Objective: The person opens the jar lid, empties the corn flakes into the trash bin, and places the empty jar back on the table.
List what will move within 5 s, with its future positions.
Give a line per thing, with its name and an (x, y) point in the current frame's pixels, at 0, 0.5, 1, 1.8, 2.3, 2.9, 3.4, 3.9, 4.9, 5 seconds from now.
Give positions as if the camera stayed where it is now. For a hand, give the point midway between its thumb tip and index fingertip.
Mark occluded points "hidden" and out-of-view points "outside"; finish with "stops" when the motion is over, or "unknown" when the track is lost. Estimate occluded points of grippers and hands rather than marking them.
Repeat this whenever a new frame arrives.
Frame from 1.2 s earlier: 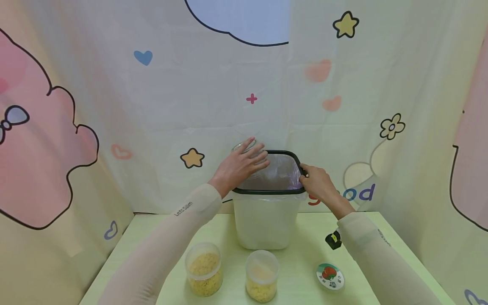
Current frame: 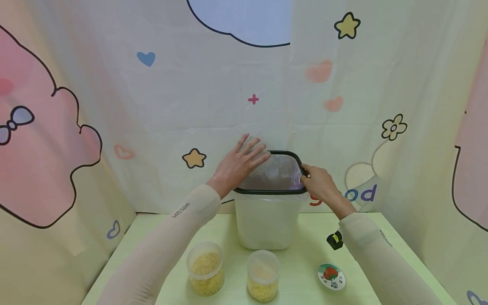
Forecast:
clear plastic jar: (252, 158) (256, 162) (255, 161) (250, 157) (246, 155) (243, 154) (239, 158) (241, 167) (251, 190) (252, 193)
left hand: (257, 159) (256, 158) (254, 158) (245, 155) (242, 154) (240, 154) (237, 158) (239, 166) (249, 188) (250, 190)
right hand: (301, 169) (300, 169) (300, 168) (299, 169) (295, 164) (290, 165) (288, 169) (287, 175) (294, 198) (294, 200)

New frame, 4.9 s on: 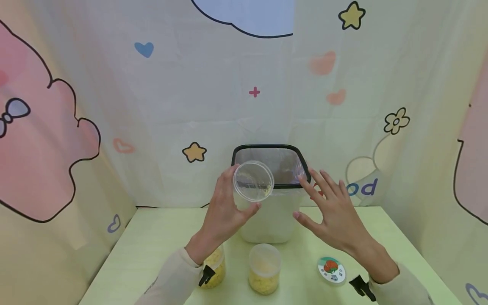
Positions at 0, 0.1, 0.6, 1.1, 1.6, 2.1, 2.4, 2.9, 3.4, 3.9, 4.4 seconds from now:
clear plastic jar: (252, 185) (254, 188) (261, 206) (265, 218) (271, 230) (277, 239) (284, 243) (297, 248) (308, 255) (314, 259) (315, 263)
left hand: (251, 183) (252, 185) (260, 201) (264, 215) (270, 226) (276, 233) (283, 237) (296, 242) (305, 248) (312, 253) (311, 257)
right hand: (296, 193) (296, 195) (300, 212) (304, 223) (309, 233) (315, 239) (320, 244) (329, 249) unknown

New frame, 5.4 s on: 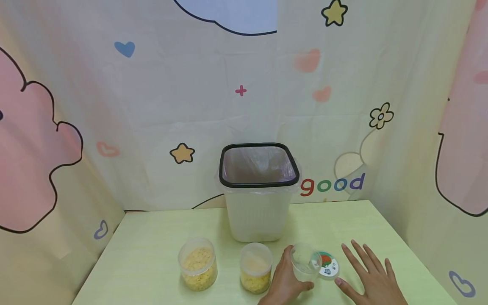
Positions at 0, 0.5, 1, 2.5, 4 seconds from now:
left hand: (301, 258) (304, 257) (304, 252) (306, 241) unknown

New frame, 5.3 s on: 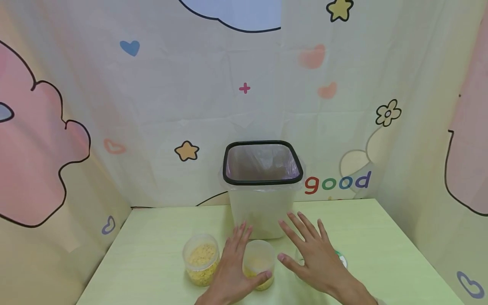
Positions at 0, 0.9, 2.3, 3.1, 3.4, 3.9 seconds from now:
small lidded jar of corn flakes: (259, 264) (259, 264) (259, 262) (260, 257) (260, 253) (259, 250)
left hand: (262, 242) (255, 248) (262, 255) (263, 252) (261, 247) (259, 243)
right hand: (278, 232) (275, 235) (273, 236) (269, 235) (268, 234) (263, 232)

